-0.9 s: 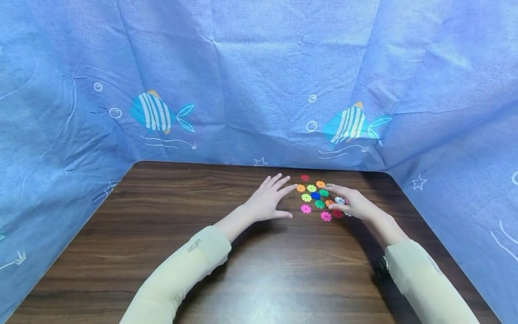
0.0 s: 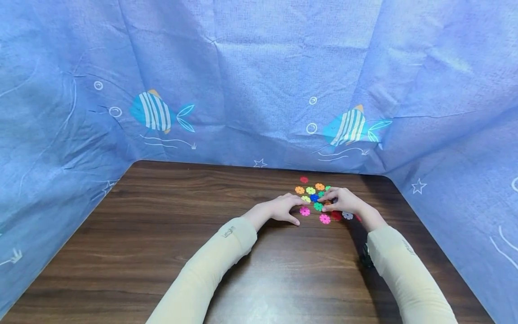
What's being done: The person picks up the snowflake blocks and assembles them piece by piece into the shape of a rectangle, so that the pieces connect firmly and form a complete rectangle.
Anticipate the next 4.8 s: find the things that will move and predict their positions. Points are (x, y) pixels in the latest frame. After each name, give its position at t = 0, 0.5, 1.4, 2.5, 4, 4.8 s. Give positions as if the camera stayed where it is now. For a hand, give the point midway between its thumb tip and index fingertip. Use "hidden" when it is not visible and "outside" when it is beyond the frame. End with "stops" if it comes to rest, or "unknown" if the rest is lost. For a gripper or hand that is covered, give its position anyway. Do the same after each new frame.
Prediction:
pink snowflake block: (305, 212) (301, 217) (291, 222) (257, 218) (260, 207) (260, 215)
green snowflake block: (318, 206) (319, 206) (319, 205) (314, 193) (274, 205) (271, 215)
left hand: (306, 214) (304, 219) (293, 225) (260, 216) (260, 203) (263, 211)
right hand: (321, 206) (322, 207) (320, 206) (315, 196) (275, 208) (273, 217)

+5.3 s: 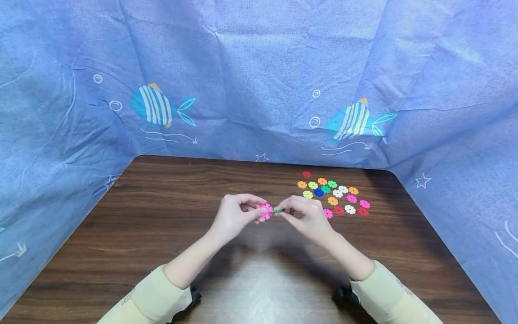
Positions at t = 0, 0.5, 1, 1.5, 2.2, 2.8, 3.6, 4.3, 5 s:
pink snowflake block: (265, 212) (256, 211) (245, 205) (241, 204) (239, 203) (236, 201) (241, 198) (247, 197) (253, 202)
green snowflake block: (276, 211) (266, 209) (256, 203) (252, 204) (251, 203) (249, 200) (254, 196) (261, 195) (266, 202)
pink snowflake block: (328, 213) (328, 213) (328, 213) (328, 213) (327, 212) (325, 206) (313, 191) (293, 191) (281, 200)
left hand: (267, 208) (257, 207) (249, 202) (247, 205) (248, 205) (245, 203) (252, 199) (259, 199) (266, 205)
right hand: (277, 213) (294, 206) (318, 204) (327, 210) (327, 214) (327, 206) (313, 192) (292, 189) (281, 198)

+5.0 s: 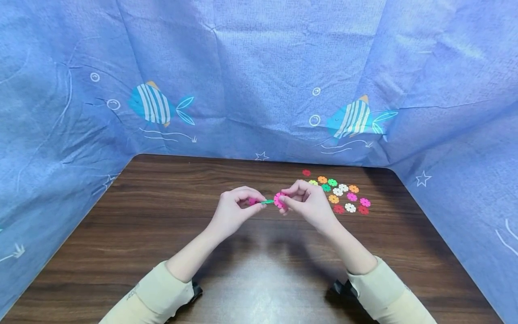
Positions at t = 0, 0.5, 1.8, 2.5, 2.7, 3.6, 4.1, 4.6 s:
pink snowflake block: (253, 202) (252, 204) (251, 209) (239, 206) (238, 206) (235, 208) stops
green snowflake block: (266, 202) (266, 204) (264, 210) (250, 208) (250, 209) (246, 209) stops
pink snowflake block: (281, 201) (280, 203) (275, 211) (262, 208) (261, 210) (257, 211) stops
left hand: (266, 205) (265, 206) (265, 213) (253, 212) stops
right hand: (281, 198) (280, 201) (275, 208) (310, 202) (318, 202) (341, 207) stops

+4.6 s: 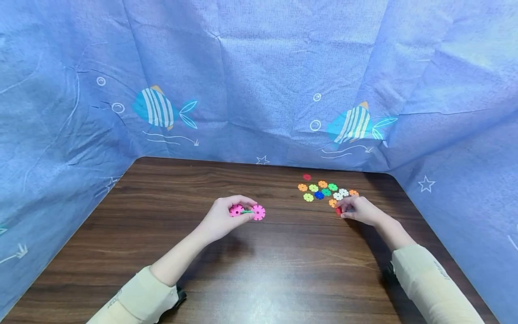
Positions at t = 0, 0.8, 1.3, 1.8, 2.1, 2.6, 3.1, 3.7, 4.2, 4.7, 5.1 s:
pink snowflake block: (236, 211) (235, 209) (236, 208) (238, 206) (239, 206) (243, 205) (246, 205) (246, 208) (248, 211) (244, 212) (239, 210)
green snowflake block: (247, 212) (246, 209) (247, 207) (248, 205) (249, 204) (253, 203) (256, 204) (256, 207) (258, 211) (253, 210) (248, 209)
pink snowflake block: (258, 212) (257, 209) (257, 207) (258, 204) (259, 204) (264, 203) (267, 204) (267, 208) (268, 211) (264, 211) (258, 209)
red snowflake block: (340, 212) (343, 210) (343, 201) (332, 189) (323, 187) (300, 191) (284, 202) (280, 206) (280, 209) (275, 210) (269, 208)
left hand: (255, 212) (254, 209) (257, 208) (258, 205) (259, 205) (264, 204) (268, 205) (269, 209) (270, 213) (267, 213) (260, 212)
right hand: (340, 213) (342, 215) (340, 206) (329, 194) (321, 191) (300, 195) (284, 204) (279, 209) (278, 211) (291, 208) (316, 205)

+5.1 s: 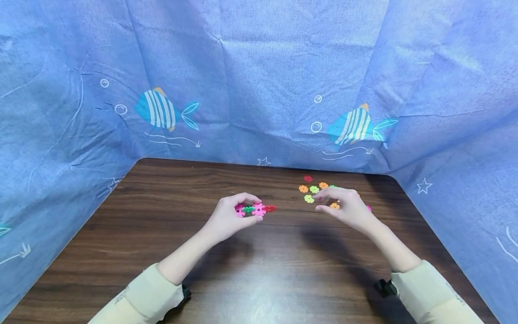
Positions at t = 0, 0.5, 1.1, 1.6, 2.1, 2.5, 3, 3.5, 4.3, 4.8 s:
pink snowflake block: (259, 210) (253, 209) (249, 207) (249, 206) (251, 208) (251, 210) (252, 208) (253, 206) (258, 204) (260, 207)
red snowflake block: (270, 209) (263, 208) (259, 204) (260, 204) (261, 209) (261, 210) (262, 208) (263, 205) (267, 204) (271, 207)
orange snowflake block: (334, 206) (334, 206) (334, 206) (335, 207) (336, 206) (335, 204) (329, 194) (321, 189) (295, 198) (284, 205)
right hand: (317, 206) (337, 201) (337, 205) (337, 208) (338, 208) (337, 205) (329, 195) (321, 190) (297, 196) (284, 203)

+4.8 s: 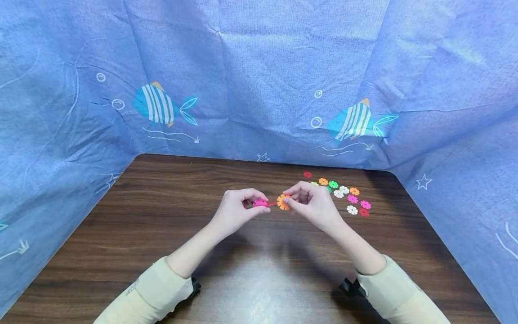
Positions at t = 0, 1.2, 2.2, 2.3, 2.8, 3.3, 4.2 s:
pink snowflake block: (260, 203) (260, 208) (251, 204) (251, 204) (250, 205) (251, 205) (248, 202)
red snowflake block: (270, 203) (270, 210) (261, 204) (261, 205) (260, 205) (260, 204) (257, 198)
orange snowflake block: (284, 202) (280, 208) (270, 201) (269, 201) (268, 202) (269, 200) (266, 195)
left hand: (268, 207) (269, 212) (258, 208) (258, 209) (256, 209) (257, 209) (256, 204)
right hand: (284, 199) (278, 206) (332, 196) (339, 196) (354, 204) (354, 211) (353, 203)

